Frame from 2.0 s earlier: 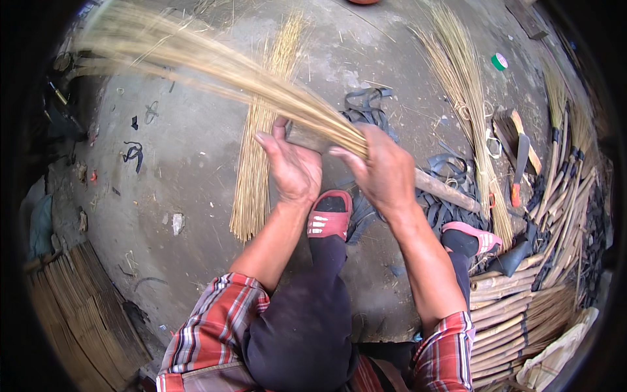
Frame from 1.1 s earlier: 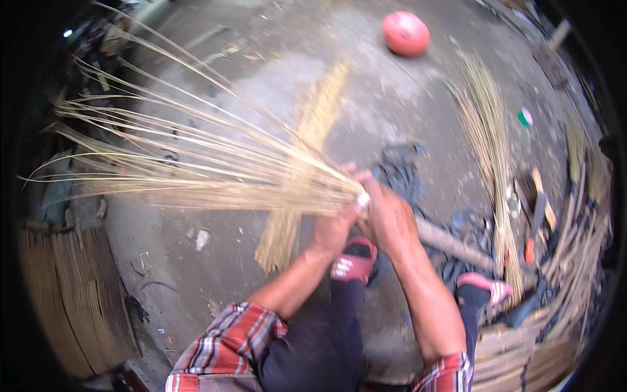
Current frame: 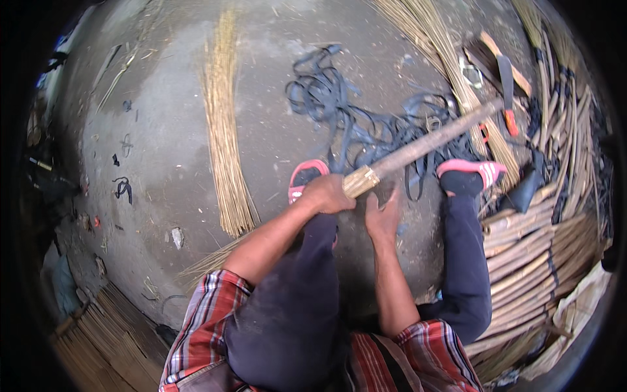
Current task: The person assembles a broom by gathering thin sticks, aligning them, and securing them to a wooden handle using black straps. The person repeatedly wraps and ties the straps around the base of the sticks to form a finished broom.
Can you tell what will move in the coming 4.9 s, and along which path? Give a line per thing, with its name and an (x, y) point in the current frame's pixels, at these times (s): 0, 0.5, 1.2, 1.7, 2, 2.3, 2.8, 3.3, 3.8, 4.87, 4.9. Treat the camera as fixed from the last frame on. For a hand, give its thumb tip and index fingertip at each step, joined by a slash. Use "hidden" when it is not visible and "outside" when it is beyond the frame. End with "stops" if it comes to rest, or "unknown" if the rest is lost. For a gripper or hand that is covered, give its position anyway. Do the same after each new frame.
bundle of thin broom sticks: (230, 253) (352, 188) (352, 196) (358, 190) (357, 189) (356, 189) (351, 193) (355, 194) (354, 194) (352, 199) (351, 199)
left hand: (351, 205)/(341, 195) (354, 211)/(350, 207) (351, 215)/(342, 190) (351, 212)/(344, 193) (352, 210)/(351, 194) (352, 212)/(354, 196) (353, 209)/(348, 191) (353, 211)/(353, 195) (355, 213)/(354, 195) (346, 215)/(343, 208) (344, 215)/(341, 208)
right hand: (367, 190)/(393, 177) (364, 187)/(353, 190) (359, 176)/(356, 178) (386, 182)/(380, 183) (376, 188)/(379, 186) (372, 190)/(374, 186) (365, 181)/(368, 173) (385, 190)/(364, 186) (392, 185)/(362, 174) (362, 197)/(353, 172) (359, 192)/(348, 172)

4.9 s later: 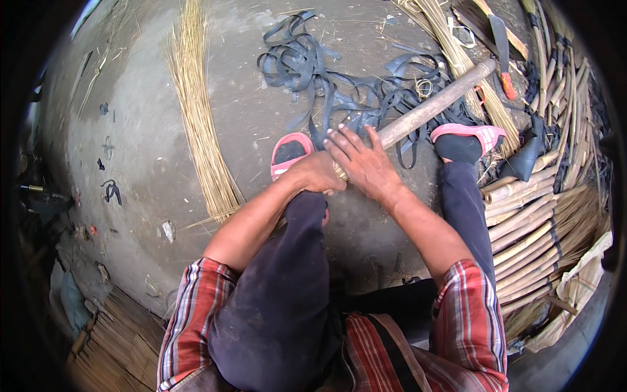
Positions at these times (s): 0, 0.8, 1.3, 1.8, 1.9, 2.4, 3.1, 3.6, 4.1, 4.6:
bundle of thin broom sticks: (339, 171) (335, 165) (229, 220) (234, 215) (231, 214) (230, 202) (244, 197) (243, 198) (244, 201) (246, 204)
wooden broom handle: (422, 114) (420, 111) (423, 106) (411, 111) (420, 108) (414, 104) (414, 108) stops
black rubber strap: hidden hidden (372, 99) (409, 89) (452, 115) (401, 204) (402, 160) (395, 152) (338, 185) (342, 183)
left hand: (333, 188)/(330, 181) (337, 178)/(328, 162) (327, 170)/(319, 156) (327, 169)/(320, 155) (325, 167)/(319, 153) (317, 156)/(313, 144) (320, 161)/(314, 148) (320, 162)/(314, 149) (317, 156)/(314, 144) (323, 157)/(322, 140)
right hand: (346, 162)/(332, 141) (342, 151)/(342, 149) (370, 108)/(371, 100) (422, 92)/(420, 88) (450, 135)/(456, 114) (404, 205)/(404, 202) (392, 164)/(396, 166) (387, 150)/(392, 152) (340, 146)/(338, 158) (333, 137)/(337, 153)

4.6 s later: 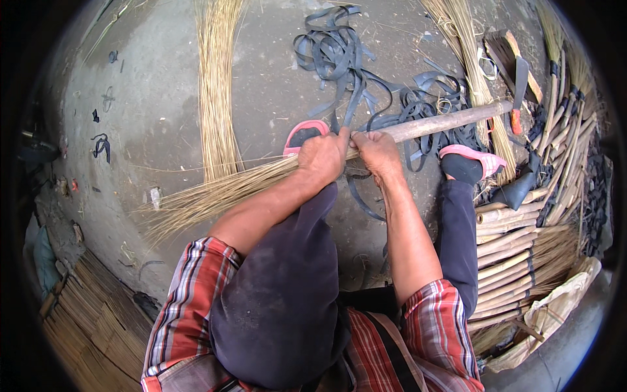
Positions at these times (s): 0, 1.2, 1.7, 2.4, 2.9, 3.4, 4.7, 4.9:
bundle of thin broom sticks: (250, 182) (297, 196) (207, 217) (296, 199) (351, 162) (296, 208) (252, 196) (250, 195)
wooden broom handle: (431, 124) (457, 145) (443, 141) (438, 140) (439, 131) (470, 146) (443, 129) (443, 128)
black rubber strap: (353, 178) (373, 173) (371, 169) (370, 176) (368, 175) (361, 182) (366, 159) (362, 164)
left hand: (338, 150)/(340, 133) (355, 189)/(355, 166) (347, 178)/(344, 160) (357, 184)/(350, 161) (353, 171)/(344, 162) (359, 202)/(358, 189) (348, 169)/(345, 151) (344, 166)/(343, 152)
right hand: (353, 133)/(355, 148) (373, 164)/(378, 159) (362, 126)/(356, 148) (382, 193)/(372, 199) (379, 190)/(370, 202) (375, 188)/(375, 188) (378, 167)/(372, 176) (368, 183)/(365, 196)

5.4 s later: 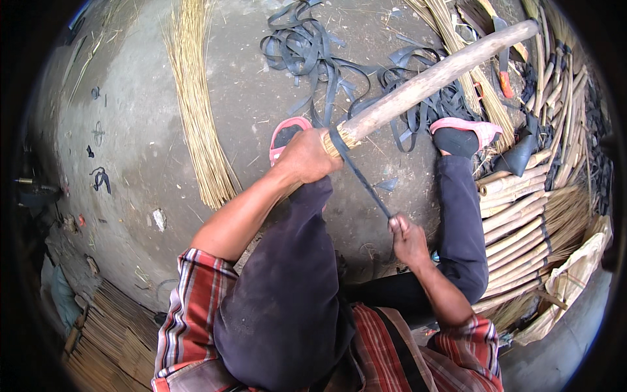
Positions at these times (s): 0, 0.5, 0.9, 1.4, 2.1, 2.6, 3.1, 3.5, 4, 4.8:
bundle of thin broom sticks: (274, 206) (285, 208) (239, 193) (246, 191) (271, 216) (287, 202) (239, 193) (245, 192) (270, 215) (272, 215)
wooden broom handle: (436, 76) (466, 125) (433, 104) (428, 109) (430, 93) (461, 123) (429, 111) (429, 113) (427, 93) (437, 109)
black rubber strap: (355, 169) (348, 172) (341, 140) (341, 152) (348, 169) (356, 163) (336, 132) (349, 150) (350, 169) (347, 149)
left hand: (340, 161)/(331, 149) (358, 205)/(364, 201) (341, 162)/(324, 145) (332, 158)/(328, 142) (339, 159)/(329, 146) (367, 195)/(361, 188) (344, 161)/(330, 152) (338, 158)/(332, 140) (335, 150)/(327, 145) (361, 174)/(347, 156)
right hand: (392, 219)/(393, 227) (344, 140)/(347, 135) (349, 133)/(358, 140) (354, 149)/(346, 163) (374, 230)/(374, 240) (363, 158)/(360, 144) (334, 121)/(338, 134) (355, 159)/(350, 170) (377, 232)/(378, 240) (373, 166)/(376, 161)

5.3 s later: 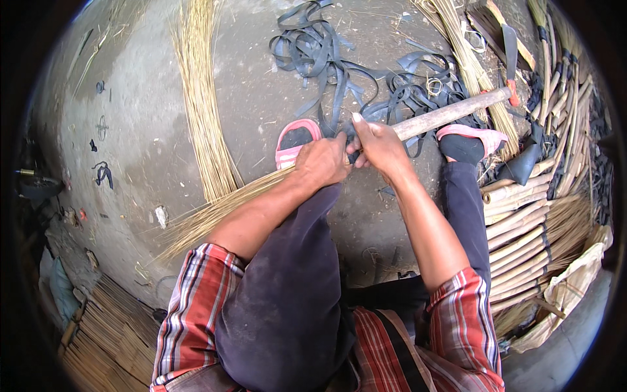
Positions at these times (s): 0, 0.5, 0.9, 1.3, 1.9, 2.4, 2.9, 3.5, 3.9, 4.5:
bundle of thin broom sticks: (250, 192) (253, 189) (265, 226) (295, 212) (251, 190) (252, 190) (246, 192) (196, 229) (221, 210) (221, 211)
wooden broom handle: (436, 118) (436, 117) (444, 102) (489, 163) (448, 125) (445, 129) (442, 124) (434, 91) stops
black rubber strap: (351, 145) (356, 157) (356, 163) (356, 183) (358, 149) (361, 154) (367, 159) (354, 124) (356, 129) (362, 138)
left hand: (346, 162)/(337, 146) (349, 163)/(337, 147) (350, 167)/(343, 150) (371, 221)/(373, 214) (356, 169)/(346, 141) (360, 164)/(349, 141) (358, 160)/(339, 148) (348, 115)/(333, 123) (352, 123)/(336, 126) (352, 124)/(339, 124)
right hand: (352, 124)/(351, 140) (373, 174)/(368, 191) (387, 226)/(387, 234) (362, 174)/(363, 164) (372, 113)/(358, 135) (371, 164)/(363, 176) (386, 197)/(378, 215) (411, 236)/(415, 224) (385, 124)/(388, 125) (373, 152)/(370, 164)

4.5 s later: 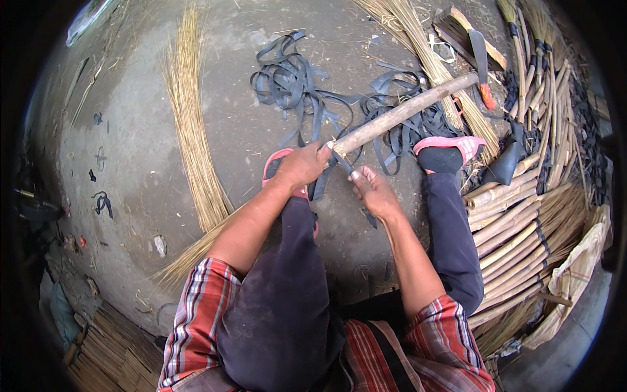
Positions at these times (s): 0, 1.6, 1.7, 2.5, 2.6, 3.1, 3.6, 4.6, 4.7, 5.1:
bundle of thin broom sticks: (216, 238) (290, 220) (288, 220) (325, 175) (322, 171) (322, 168) (324, 169) hidden hidden hidden
wooden broom handle: (404, 112) (432, 115) (422, 111) (409, 114) (404, 115) (400, 115) (401, 118) (387, 105) (395, 103) (401, 111)
black rubber strap: (341, 162) (344, 176) (340, 169) (332, 168) (333, 167) (332, 165) (332, 166) (311, 147) (306, 148) (302, 149)
left hand: (330, 149)/(320, 150) (347, 178)/(346, 181) (349, 176)/(340, 169) (339, 182)/(324, 160) (337, 180)/(320, 160) (335, 174)/(321, 161) (342, 177)/(322, 162) (322, 154)/(309, 137) (319, 156)/(307, 140) (314, 159)/(301, 143)
right hand: (352, 173)/(350, 185) (358, 177)/(358, 171) (362, 184)/(363, 178) (343, 166)/(342, 161) (349, 171)/(351, 168) (341, 184)/(349, 184) (344, 179)/(353, 174) (453, 310)/(448, 310) (430, 322)/(424, 321) (405, 309)/(403, 310)

